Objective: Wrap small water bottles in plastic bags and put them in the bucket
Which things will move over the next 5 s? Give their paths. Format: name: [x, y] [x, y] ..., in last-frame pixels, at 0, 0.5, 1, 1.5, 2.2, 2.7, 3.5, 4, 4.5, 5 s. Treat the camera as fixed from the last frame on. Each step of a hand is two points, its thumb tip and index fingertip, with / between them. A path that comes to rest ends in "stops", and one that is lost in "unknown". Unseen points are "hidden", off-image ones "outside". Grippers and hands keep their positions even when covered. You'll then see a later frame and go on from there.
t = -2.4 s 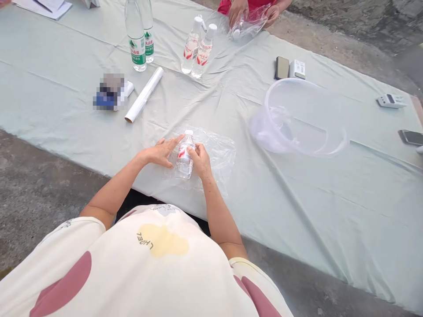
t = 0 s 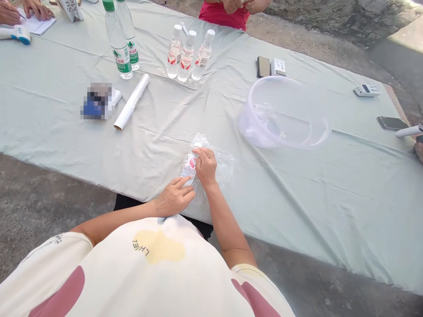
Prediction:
small red-label water bottle: [191, 166] [206, 172] [215, 173] [228, 174] [224, 176] [233, 165] [196, 157] [236, 78] [235, 55] [234, 31]
clear plastic wrap sheet: [204, 164] [211, 170] [217, 172] [227, 174] [223, 178] [230, 166] [193, 157] [233, 80] [235, 56] [237, 30]
left hand: [188, 194]/[192, 196] [211, 216]/[217, 215] [211, 191]/[215, 185] [223, 195]/[231, 199] [210, 195]/[233, 187] [213, 187]/[218, 172] [199, 149]/[199, 156] [197, 147]/[205, 150] stops
right hand: [201, 155]/[191, 152] [210, 161]/[213, 161] [226, 166]/[229, 163] [230, 150]/[225, 151] [229, 157]/[231, 163] unknown

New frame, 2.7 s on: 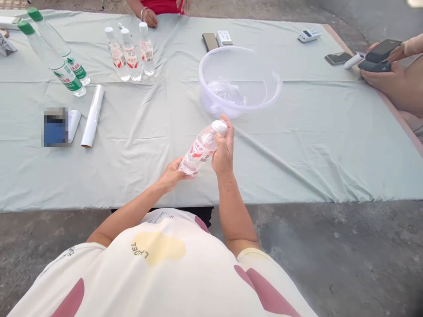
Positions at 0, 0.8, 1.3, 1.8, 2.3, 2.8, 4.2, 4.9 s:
small red-label water bottle: [202, 148] [175, 162] [193, 72] [180, 50] [165, 27] stops
clear plastic wrap sheet: [200, 150] [168, 161] [188, 74] [177, 51] [164, 26] stops
clear plastic wrap sheet: hidden hidden hidden hidden hidden hidden [184, 166] [170, 160]
left hand: [192, 174]/[194, 159] [167, 143]/[171, 150] [168, 142]/[177, 143] [169, 142]/[177, 142] [170, 142]/[178, 142] [170, 144]/[177, 143] [165, 155]/[160, 157] [136, 149]/[135, 146]

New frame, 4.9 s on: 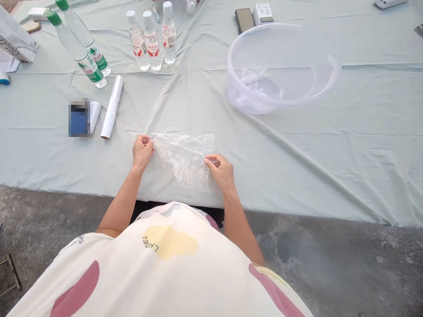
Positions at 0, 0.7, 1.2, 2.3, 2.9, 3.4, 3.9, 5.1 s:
small red-label water bottle: [169, 33] [169, 33] [169, 33] [177, 50] [173, 159] [166, 159] [163, 159] [168, 158]
clear plastic wrap sheet: [185, 157] [194, 155] [190, 155] [187, 154] [187, 154] [187, 154] [186, 158] [188, 166]
left hand: [151, 143]/[150, 140] [174, 155]/[170, 151] [169, 169]/[167, 140] [170, 173]/[168, 142] [169, 172]/[166, 142] [160, 181]/[158, 150] [156, 175]/[148, 163] [166, 178]/[170, 180]
right hand: [205, 162]/[204, 160] [214, 160]/[212, 156] [230, 158]/[228, 157] [167, 47]/[173, 44] [170, 146]/[175, 158] [162, 152]/[172, 157] [169, 147]/[173, 151] [181, 157]/[173, 152]

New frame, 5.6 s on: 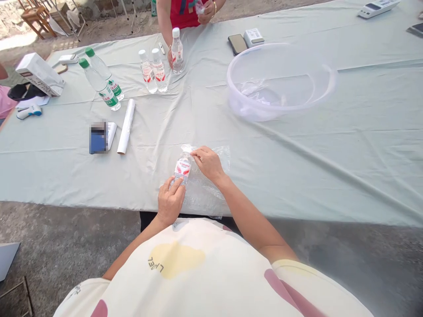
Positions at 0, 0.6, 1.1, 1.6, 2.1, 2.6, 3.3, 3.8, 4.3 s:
small red-label water bottle: [183, 168] [198, 172] [219, 179] [236, 182] [223, 165] [202, 170] [211, 95] [186, 39] [186, 39]
clear plastic wrap sheet: [202, 174] [209, 171] [220, 179] [236, 183] [225, 163] [202, 170] [210, 98] [187, 40] [187, 40]
left hand: [182, 189]/[186, 191] [213, 214]/[219, 202] [249, 242]/[258, 243] [224, 195]/[223, 192] [226, 189]/[211, 167] [181, 179]/[188, 165] [196, 148]/[206, 151] [198, 150]/[205, 153] [201, 152]/[207, 152]
right hand: [194, 154]/[188, 155] [202, 153]/[208, 164] [213, 166]/[212, 165] [230, 181]/[242, 168] [230, 161]/[236, 154] [232, 138]/[219, 137] [203, 82]/[212, 71] [203, 63]/[212, 52] [263, 94]/[265, 93]

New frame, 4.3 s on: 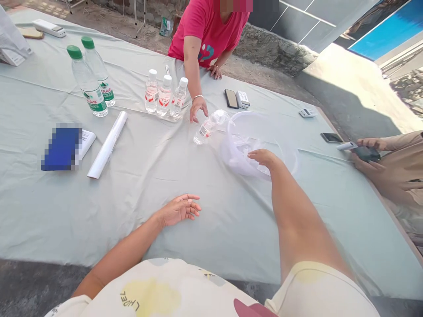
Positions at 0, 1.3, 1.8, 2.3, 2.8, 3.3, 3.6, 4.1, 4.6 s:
small red-label water bottle: [178, 98] [178, 98] [178, 98] [178, 98] [178, 98] [186, 105] [220, 173] [212, 209] [209, 210]
clear plastic wrap sheet: hidden [186, 200] [194, 208] [189, 209] [192, 211] [192, 211] [192, 211] [192, 211] [193, 207]
left hand: [195, 201]/[198, 199] [135, 219]/[131, 214] [177, 234]/[183, 221] [160, 227]/[167, 199] [173, 231]/[177, 210] [176, 230]/[174, 208] [174, 229]/[174, 208] [176, 229]/[176, 206] [204, 210]/[207, 203]
right hand: [251, 153]/[254, 153] [209, 206]/[210, 203] [229, 216]/[225, 206] [213, 232]/[209, 232] [183, 125]/[190, 113] [179, 104]/[184, 99] [224, 159]/[211, 159] [205, 199]/[210, 190] [219, 216]/[219, 217]

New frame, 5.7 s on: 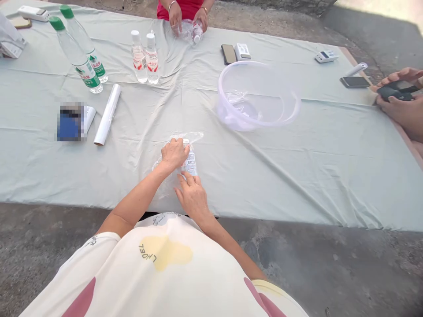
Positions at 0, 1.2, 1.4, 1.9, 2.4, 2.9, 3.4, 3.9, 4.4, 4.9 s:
small red-label water bottle: [188, 160] [175, 158] [169, 164] [139, 164] [139, 169] [148, 171] [183, 165] [205, 158] [213, 160] [212, 176]
clear plastic wrap sheet: [182, 157] [177, 166] [171, 163] [146, 158] [142, 169] [150, 172] [182, 165] [200, 159] [208, 162] [207, 175]
left hand: [188, 147]/[182, 148] [173, 160]/[176, 149] [162, 161]/[167, 156] [157, 178]/[147, 163] [143, 180]/[137, 166] [135, 174]/[158, 173] [173, 188]/[181, 167] [181, 174]/[176, 172] [169, 182]/[171, 188] [157, 157]/[160, 148]
right hand: [177, 188]/[175, 177] [178, 169]/[181, 157] [166, 175]/[170, 161] [150, 172]/[146, 166] [150, 145]/[148, 143] [166, 137]/[155, 127] [198, 134]/[199, 139] [220, 131]/[221, 138] [240, 139]/[239, 141] [209, 174]/[224, 172]

